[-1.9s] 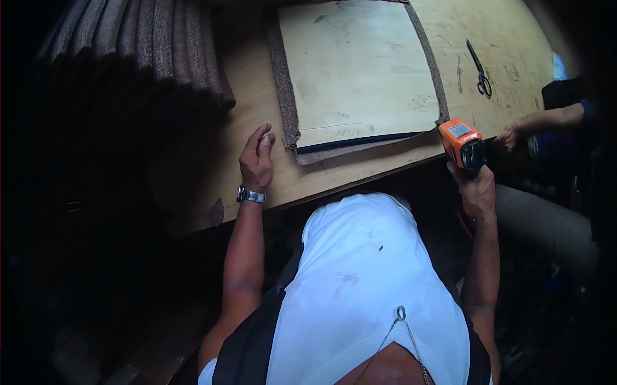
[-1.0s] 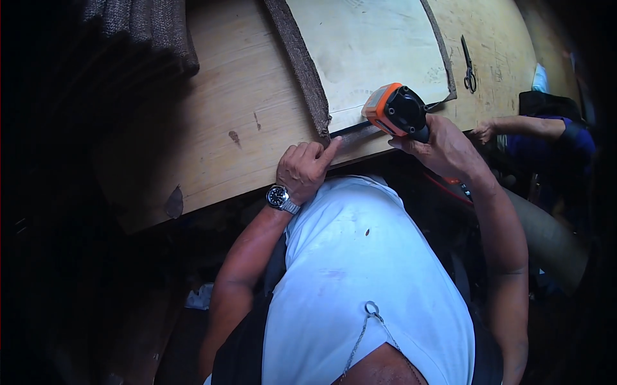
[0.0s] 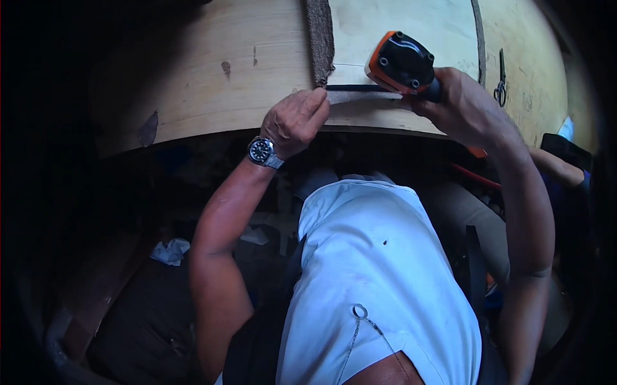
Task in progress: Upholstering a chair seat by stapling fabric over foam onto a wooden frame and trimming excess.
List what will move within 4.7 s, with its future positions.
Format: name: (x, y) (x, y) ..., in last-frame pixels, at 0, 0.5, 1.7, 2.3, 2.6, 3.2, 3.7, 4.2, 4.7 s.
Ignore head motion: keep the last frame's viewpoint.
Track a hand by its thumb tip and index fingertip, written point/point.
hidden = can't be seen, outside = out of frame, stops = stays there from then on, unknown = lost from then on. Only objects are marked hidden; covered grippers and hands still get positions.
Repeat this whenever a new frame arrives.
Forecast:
orange pneumatic staple gun: (407, 69) (396, 65) (396, 68) (386, 68) (383, 74) (367, 63) (398, 121) (387, 161) (388, 132)
brown fabric-covered wooden chair seat: (400, 34) (429, 42) (432, 47) (413, 35) (402, 23) (407, 20) (415, 12) (429, 21) (416, 19)
left hand: (319, 110)/(325, 104) (323, 109)/(332, 100) (313, 102)/(315, 91) (314, 101)/(324, 94) (321, 100)/(326, 93) (305, 68)/(306, 64) (324, 75)/(327, 69) (363, 80)/(363, 77) (360, 81)/(359, 79)
right hand: (407, 102)/(422, 95) (400, 102)/(409, 93) (403, 104)/(411, 97) (407, 100)/(415, 90) (409, 104)/(417, 93) (412, 100)/(421, 89) (406, 144)/(410, 119) (353, 171)/(378, 165) (366, 140)/(380, 142)

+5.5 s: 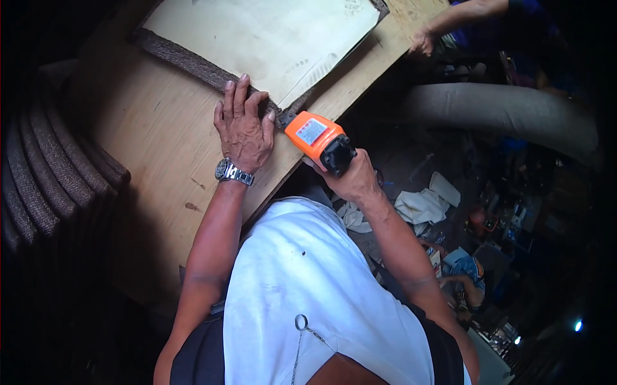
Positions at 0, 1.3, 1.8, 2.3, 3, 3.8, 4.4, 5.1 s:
orange pneumatic staple gun: (321, 142) hidden (401, 159) (416, 78) (399, 68) (378, 102) (415, 118) (396, 117)
brown fabric-covered wooden chair seat: (265, 40) (287, 21) (290, 62) (279, 63) (262, 58) (239, 47) (279, 43) (278, 58)
left hand: (269, 114)/(263, 93) (312, 73)/(307, 62) (296, 148)/(299, 139) (361, 106)/(351, 105) (356, 105)/(350, 111) (283, 106)/(274, 92) (348, 93)/(342, 93) (353, 89)/(343, 89)
right hand: (312, 166)/(323, 158) (371, 220)/(371, 223) (397, 163)/(398, 159) (417, 84)/(410, 90) (404, 86)/(399, 83) (386, 121)/(382, 117) (409, 140)/(406, 132) (386, 136)/(387, 131)

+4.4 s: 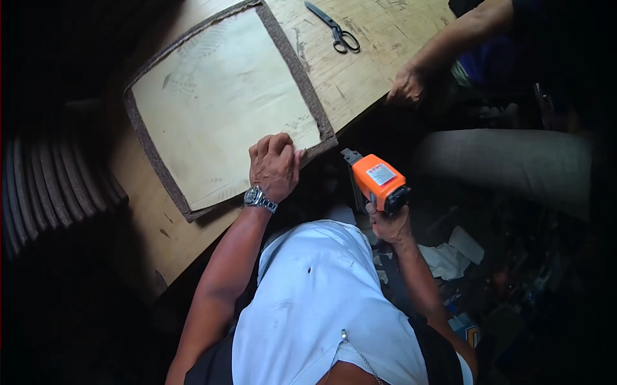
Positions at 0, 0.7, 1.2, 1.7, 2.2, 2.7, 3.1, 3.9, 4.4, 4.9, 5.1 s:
orange pneumatic staple gun: (379, 181) (355, 179) (338, 181) (339, 173) (338, 194) (316, 196) (322, 182) (329, 172) (320, 177) (310, 179) (311, 178)
brown fabric-covered wooden chair seat: (227, 106) (226, 121) (224, 122) (225, 117) (224, 119) (224, 123) (226, 120) (216, 123) (217, 124) (218, 119) (218, 115)
left hand: (299, 152)/(293, 152) (304, 149)/(294, 148) (303, 154)/(293, 150) (284, 185)/(276, 179) (275, 168)/(266, 166) (276, 162)/(267, 159) (268, 193)/(258, 185) (269, 160)/(263, 162) (266, 157)/(261, 160) (258, 179)/(248, 169) (260, 183)/(252, 180)
right hand: (361, 208)/(369, 197) (335, 202)/(345, 194) (322, 204)/(332, 193) (331, 198)/(339, 190) (328, 214)/(331, 207) (304, 217)/(310, 208) (313, 209)/(320, 198) (312, 195)/(319, 181) (307, 202)/(313, 189) stops

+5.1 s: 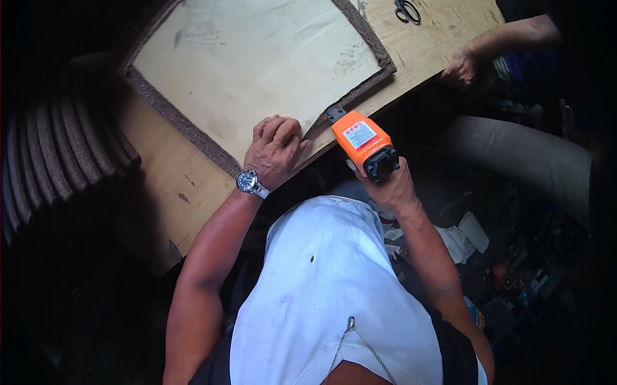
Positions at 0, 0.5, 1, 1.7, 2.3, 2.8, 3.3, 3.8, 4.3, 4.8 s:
orange pneumatic staple gun: (363, 143) (357, 151) (345, 151) (334, 160) (329, 150) (373, 149) (379, 153) (376, 149) (379, 146) (378, 163)
brown fabric-covered wooden chair seat: (260, 64) (258, 68) (255, 63) (248, 72) (242, 62) (249, 70) (258, 76) (257, 76) (258, 82) (260, 76)
left hand: (304, 144)/(295, 140) (295, 129)/(287, 128) (296, 145)/(281, 135) (281, 140)/(272, 144) (283, 152)/(274, 145) (314, 155)/(301, 152) (313, 164)/(299, 166) (303, 163)/(294, 166) (296, 158)/(289, 153) (291, 155)/(279, 135)
right hand: (353, 169)/(360, 159) (344, 175)/(354, 168) (334, 175)/(341, 165) (329, 183)/(336, 173) (323, 177)/(336, 160) (364, 173)/(369, 157) (375, 172)/(375, 160) (375, 171)/(375, 159) (369, 173)/(374, 157) (368, 189)/(375, 172)

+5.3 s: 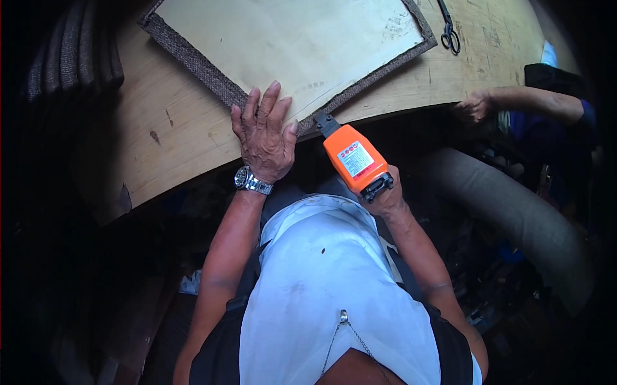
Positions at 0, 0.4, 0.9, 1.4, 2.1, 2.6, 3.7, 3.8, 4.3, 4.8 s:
orange pneumatic staple gun: (356, 161) (348, 165) (334, 172) (342, 175) (415, 187) (480, 61) outside stops
brown fabric-covered wooden chair seat: (287, 34) (288, 34) (288, 34) (290, 39) (284, 10) (286, 18) hidden hidden (290, 24) (290, 22)
right hand: (343, 187)/(352, 167) (339, 188)/(344, 172) (326, 194)/(336, 181) (329, 198)/(333, 184) (407, 199)/(417, 168) (479, 74)/(475, 53) unknown

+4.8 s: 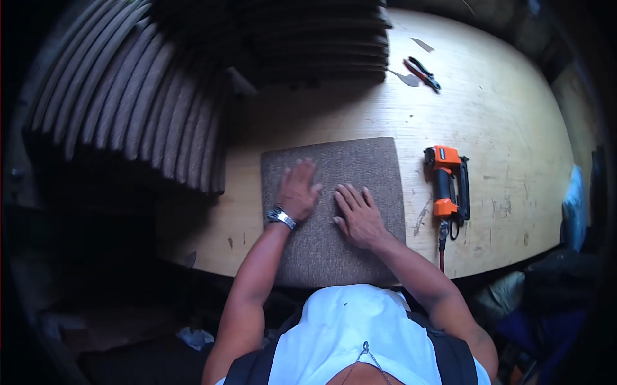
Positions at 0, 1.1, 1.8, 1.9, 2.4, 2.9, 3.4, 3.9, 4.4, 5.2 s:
brown fabric-covered wooden chair seat: (334, 210) (335, 212) (331, 213) (331, 211) (327, 208) (327, 209) (330, 205) (330, 215) (332, 216) (346, 217)
left hand: (317, 186)/(311, 163) (269, 162)/(264, 155) (283, 160)/(272, 151) (283, 161)/(273, 150) (285, 197)/(281, 184) (270, 194)/(266, 184) (273, 203)/(268, 184) (283, 268)/(268, 247) (274, 272)/(266, 260) (220, 235)/(232, 216)
right hand: (337, 218)/(339, 191) (385, 168)/(388, 147) (388, 173)/(395, 148) (388, 174)/(396, 149) (323, 191)/(318, 171) (281, 172)/(290, 151) (369, 230)/(381, 202) (403, 251)/(411, 230) (420, 251)/(419, 251) (417, 173)/(418, 161)

